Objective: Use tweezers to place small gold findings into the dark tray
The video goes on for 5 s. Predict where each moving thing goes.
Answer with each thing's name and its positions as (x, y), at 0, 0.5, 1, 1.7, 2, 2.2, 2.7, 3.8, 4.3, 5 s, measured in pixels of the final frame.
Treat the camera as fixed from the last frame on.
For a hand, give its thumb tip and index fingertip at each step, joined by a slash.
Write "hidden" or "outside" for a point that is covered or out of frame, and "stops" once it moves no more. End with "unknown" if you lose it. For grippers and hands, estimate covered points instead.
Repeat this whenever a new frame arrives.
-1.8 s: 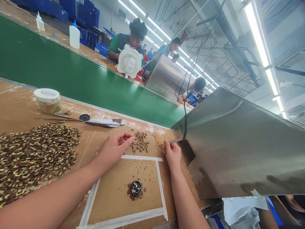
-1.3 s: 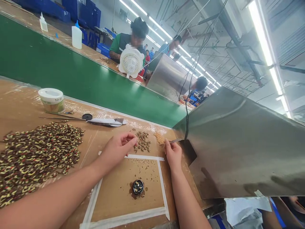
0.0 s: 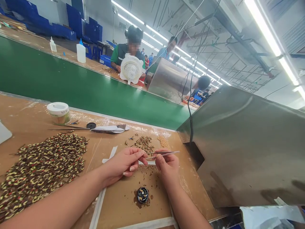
metal tweezers: (163, 154) (166, 154) (167, 155) (165, 157) (165, 159) (164, 161) (167, 161) (170, 154) (166, 156) (163, 157)
small brown and gold piece: hidden hidden hidden hidden hidden hidden hidden hidden (86, 136) (102, 132)
left hand: (148, 151)/(144, 160) (149, 152)/(144, 163) (152, 153)/(145, 166) (148, 154)/(142, 163) (149, 153)/(143, 162) (150, 152)/(143, 162) (150, 152)/(142, 163) (79, 134)/(79, 136) (83, 135)/(79, 139) (107, 131)/(98, 134)
right hand: (156, 154)/(154, 151) (160, 152)/(156, 154) (158, 153)/(155, 155) (154, 157)/(153, 155) (154, 159)/(153, 156) (154, 159)/(153, 157) (157, 160)/(154, 158) (165, 152)/(160, 159) (162, 155)/(157, 164) (159, 158)/(155, 166)

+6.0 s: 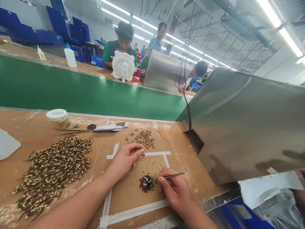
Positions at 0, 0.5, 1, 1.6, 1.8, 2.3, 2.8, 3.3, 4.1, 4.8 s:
metal tweezers: (169, 177) (165, 180) (164, 181) (164, 176) (167, 176) (165, 176) (167, 159) (163, 151) (163, 151) (162, 153)
small brown and gold piece: (144, 149) (146, 153) (147, 154) (149, 154) (148, 154) (148, 155) (147, 158) stops
left hand: (146, 149)/(145, 151) (147, 153)/(147, 152) (147, 154)/(147, 153) (149, 154)/(148, 153) (149, 155)/(148, 154) (147, 157)/(148, 156) (149, 159)/(148, 155) stops
right hand: (160, 177)/(158, 184) (155, 180)/(154, 187) (154, 181)/(152, 187) (155, 176)/(155, 185) (157, 176)/(156, 184) (156, 176)/(155, 184) (161, 157)/(161, 167) (158, 147)/(158, 156) (157, 148)/(158, 157) (155, 149)/(157, 161)

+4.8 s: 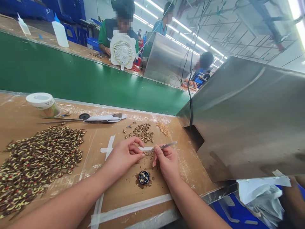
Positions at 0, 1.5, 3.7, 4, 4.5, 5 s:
metal tweezers: (161, 148) (165, 143) (183, 136) (181, 136) (178, 138) (159, 141)
small brown and gold piece: (144, 153) (131, 139) hidden hidden hidden hidden
small brown and gold piece: hidden hidden (92, 114) (132, 116) (141, 138) (138, 135)
left hand: (144, 155)/(142, 148) (131, 139)/(131, 140) (98, 114)/(85, 118) (138, 114)/(128, 117) (144, 134)/(137, 139) (141, 131)/(134, 141)
right hand: (155, 145)/(155, 157) (166, 139)/(155, 142) (187, 132)/(175, 135) (180, 132)/(172, 135) (177, 135)/(170, 137) (155, 140)/(149, 138)

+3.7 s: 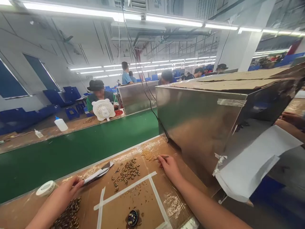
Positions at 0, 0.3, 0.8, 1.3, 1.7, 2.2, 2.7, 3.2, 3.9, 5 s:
metal tweezers: (161, 158) (160, 159) (153, 164) (129, 180) (130, 177) (131, 174) (130, 174) (132, 172) (135, 179) (135, 213)
small brown and gold piece: (83, 181) (107, 169) (123, 182) (119, 181) (118, 181) (119, 183) (119, 185) (121, 184) (122, 179) (127, 180)
left hand: (87, 179)/(80, 187) (108, 167)/(108, 169) (120, 178)/(124, 183) (118, 177)/(120, 187) (118, 176)/(119, 187) (118, 178)/(119, 190) (119, 181)/(119, 196) (120, 179)/(121, 194) (122, 177)/(128, 177) (124, 181)/(129, 179)
right hand: (158, 155)/(157, 160) (155, 157)/(155, 161) (149, 163)/(148, 166) (125, 181)/(121, 181) (127, 178)/(123, 179) (130, 173)/(126, 177) (130, 169)/(128, 177) (130, 168)/(128, 176) (134, 174)/(133, 184) (132, 216)/(130, 218)

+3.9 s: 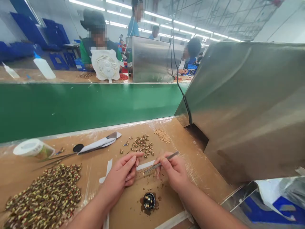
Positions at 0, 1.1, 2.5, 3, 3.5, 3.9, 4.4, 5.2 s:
metal tweezers: (161, 163) (163, 205) (163, 157) (165, 194) (163, 197) (167, 175) (166, 165) (166, 163)
small brown and gold piece: (137, 156) (143, 159) (145, 162) (145, 163) (145, 162) (147, 164) (147, 167) (149, 169)
left hand: (139, 156)/(143, 155) (141, 160)/(144, 157) (144, 162)/(145, 163) (144, 163)/(145, 163) (144, 163)/(145, 162) (146, 165)/(147, 164) (147, 168)/(147, 163) (148, 170)/(146, 165)
right hand: (162, 157)/(155, 167) (160, 209)/(153, 207) (165, 149)/(164, 156) (163, 196)/(155, 201) (157, 198)/(151, 202) (170, 168)/(163, 178) (168, 157)/(167, 162) (168, 158)/(162, 163)

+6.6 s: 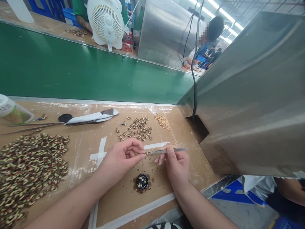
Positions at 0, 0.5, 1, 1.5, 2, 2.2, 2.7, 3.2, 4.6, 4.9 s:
metal tweezers: (166, 151) (166, 151) (165, 153) (165, 153) (174, 143) (176, 143) (185, 153) (175, 156) (183, 134) (179, 132)
small brown and gold piece: (145, 153) (145, 155) (144, 156) (144, 157) (140, 146) (128, 133) (125, 124) hidden hidden hidden
small brown and gold piece: hidden hidden hidden hidden hidden hidden hidden (60, 141) (133, 137) (131, 135)
left hand: (144, 155)/(142, 152) (142, 156)/(143, 154) (142, 157)/(143, 154) (143, 159)/(140, 154) (140, 147)/(136, 143) (131, 133)/(124, 132) (127, 124)/(122, 125) (53, 142)/(55, 141) (135, 138)/(134, 135) (133, 135)/(129, 142)
right hand: (168, 146)/(160, 151) (166, 146)/(158, 153) (165, 146)/(157, 155) (164, 148)/(158, 158) (180, 137)/(170, 135) (178, 140)/(169, 139) (190, 150)/(174, 148) (173, 155)/(165, 150) (181, 132)/(175, 133) (177, 130)/(173, 131)

